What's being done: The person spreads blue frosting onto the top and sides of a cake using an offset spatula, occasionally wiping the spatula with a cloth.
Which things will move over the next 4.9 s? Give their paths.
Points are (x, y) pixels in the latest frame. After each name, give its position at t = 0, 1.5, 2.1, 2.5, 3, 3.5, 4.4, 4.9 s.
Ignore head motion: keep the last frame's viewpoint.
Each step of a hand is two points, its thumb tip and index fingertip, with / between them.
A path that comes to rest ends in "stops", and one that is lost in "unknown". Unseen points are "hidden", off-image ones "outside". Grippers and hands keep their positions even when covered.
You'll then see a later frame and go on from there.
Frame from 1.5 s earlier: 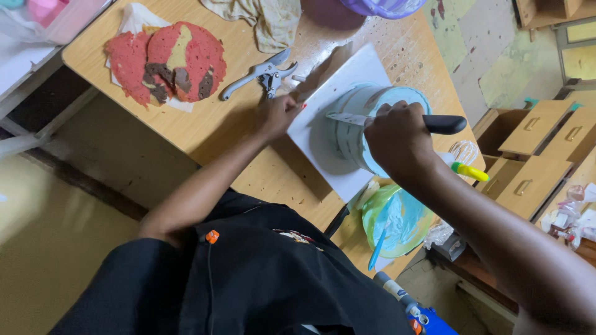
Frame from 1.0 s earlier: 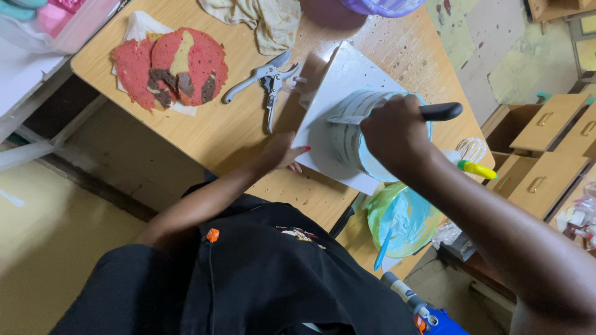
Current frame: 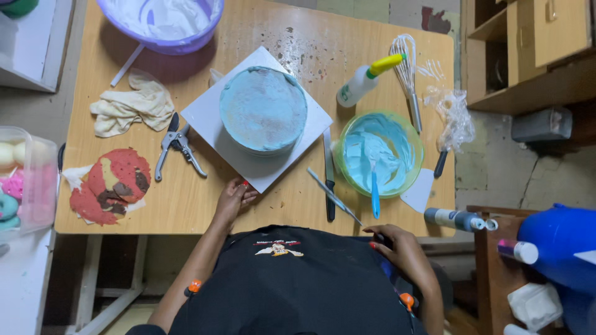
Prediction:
offset spatula with black handle: (346, 209) (343, 162) (356, 167) (353, 167) (334, 129) (322, 102) (318, 101) (336, 110)
left hand: (244, 183)/(239, 177) (232, 182)/(222, 175) (222, 181)/(207, 171) (222, 183)/(200, 170) (238, 154)/(220, 132) (250, 144)/(225, 117) (250, 142)/(229, 121) (234, 153)/(202, 131)
right hand: (371, 245)/(364, 229) (339, 200)/(340, 191) (348, 199)/(348, 194) (339, 198)/(341, 191) (309, 165)/(313, 165) (293, 134)/(307, 114) (289, 135)/(301, 129) (322, 148)/(319, 137)

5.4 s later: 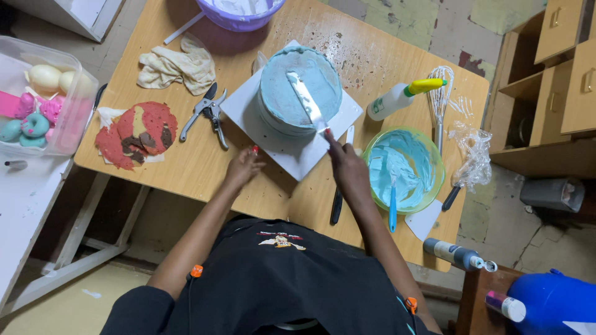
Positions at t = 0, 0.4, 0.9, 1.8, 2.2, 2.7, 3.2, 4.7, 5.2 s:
offset spatula with black handle: (312, 109) (289, 120) (288, 143) (340, 139) (328, 118) (325, 119) (291, 127) (260, 71) (253, 88)
blue frosted cake on white square board: (297, 97) (295, 99) (293, 104) (296, 108) (298, 106) (302, 105) (297, 104) (287, 112) (279, 115)
left hand: (255, 152)/(252, 147) (253, 158)/(241, 152) (242, 155)/(236, 149) (272, 182)/(273, 176) (250, 160)/(244, 156) (277, 185)/(279, 181) (251, 150)/(249, 150) (246, 145)/(252, 143) (232, 114)/(215, 107)
right hand: (331, 149)/(325, 132) (303, 159)/(301, 143) (302, 180)/(300, 160) (351, 177)/(349, 162) (337, 156)/(337, 138) (339, 155)/(337, 137) (304, 167)/(304, 151) (261, 79)/(275, 77) (257, 93)/(265, 89)

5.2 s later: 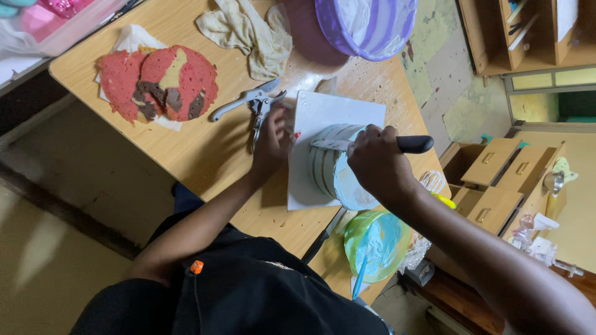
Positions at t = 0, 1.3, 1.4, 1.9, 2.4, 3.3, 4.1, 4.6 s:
offset spatula with black handle: (359, 145) (358, 144) (362, 138) (356, 153) (363, 152) (338, 276) (387, 286) (365, 259)
blue frosted cake on white square board: (341, 161) (341, 156) (345, 156) (338, 151) (340, 156) (356, 160) stops
small crumpled wiping cloth: hidden hidden hidden hidden hidden (383, 238) (353, 238) (380, 270)
left hand: (300, 133)/(282, 110) (278, 127)/(274, 117) (295, 165)/(279, 150) (275, 146)/(276, 145) (286, 176)/(279, 169) (267, 192)/(268, 192) (340, 220)/(341, 215) (347, 247)/(351, 241)
right hand: (360, 153)/(371, 157) (356, 148)/(369, 154) (360, 140)/(376, 151) (364, 162)/(372, 166) (363, 162)/(372, 167) (339, 311)/(342, 303) (362, 283)/(365, 285) (343, 271)/(344, 264)

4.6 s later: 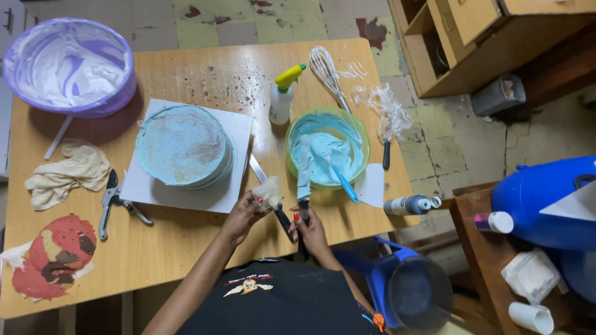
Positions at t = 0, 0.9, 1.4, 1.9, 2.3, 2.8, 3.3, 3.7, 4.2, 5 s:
offset spatula with black handle: (304, 186) (275, 181) (297, 221) (304, 193) (239, 152) (235, 152) (173, 160) (229, 144) (252, 146) (282, 193)
small crumpled wiping cloth: (267, 194) (282, 196) (279, 189) (274, 175) (265, 176) stops
left hand: (262, 201)/(263, 193) (280, 199)/(272, 188) (278, 196)/(272, 186) (278, 182)/(256, 175) (181, 222)/(185, 219) (147, 219)/(143, 206) (198, 231)/(199, 224) (152, 227)/(148, 218) (156, 229)/(143, 218) (114, 227)/(126, 226)
right hand: (295, 215)/(294, 209) (290, 206)/(285, 203) (314, 239)/(310, 218) (312, 224)/(310, 200) (262, 189)/(255, 167) (255, 188)/(249, 165) (213, 187)/(200, 173) (249, 180)/(243, 158) (271, 179)/(270, 168) (293, 224)/(299, 219)

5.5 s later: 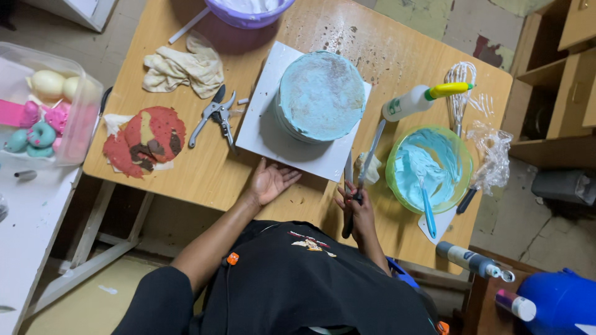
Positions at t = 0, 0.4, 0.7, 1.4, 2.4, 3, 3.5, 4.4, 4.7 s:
offset spatula with black handle: (369, 158) (369, 146) (358, 177) (358, 188) (355, 192) (349, 192) (341, 179) (336, 165) (335, 164)
red marbled cake trimming: (154, 134) (154, 134) (154, 134) (156, 133) (151, 136) (143, 137) (158, 133) (296, 151) (296, 144)
left hand: (262, 155)/(284, 159) (266, 159)/(291, 158) (275, 163)/(287, 169) (163, 137)/(124, 133) (168, 132)/(162, 136) (147, 132)/(128, 133) (155, 134)/(147, 131) (291, 174)/(300, 164) (311, 171)/(309, 158)
right hand: (346, 200)/(353, 195) (346, 188)/(352, 182) (352, 213)/(358, 205) (360, 220)/(365, 213) (358, 228)/(363, 219) (352, 227)/(359, 215) (353, 207)/(353, 199) (340, 181)/(339, 177) (341, 181)/(341, 177)

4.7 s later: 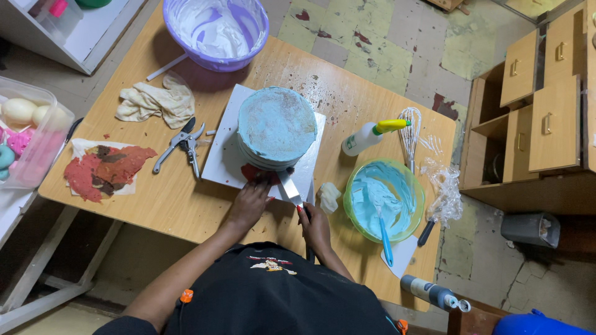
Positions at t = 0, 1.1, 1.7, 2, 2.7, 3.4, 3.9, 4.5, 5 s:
offset spatula with black handle: (292, 192) (292, 192) (293, 191) (295, 194) (294, 193) (294, 194) (300, 200) (319, 210) (323, 213)
left hand: (272, 200)/(271, 188) (265, 200)/(267, 185) (275, 194)/(273, 181) (286, 203)/(283, 185) (263, 196)/(263, 178) (279, 196)/(279, 176) (280, 198)/(277, 179) (288, 202)/(286, 183) (303, 206)/(309, 178)
right hand: (297, 207)/(299, 204) (298, 207)/(300, 205) (298, 206)/(299, 204) (300, 206)/(301, 204) (300, 207)/(301, 205) (300, 207)/(301, 205) (307, 219)/(310, 215) (326, 239)/(328, 235) (328, 245)/(329, 240)

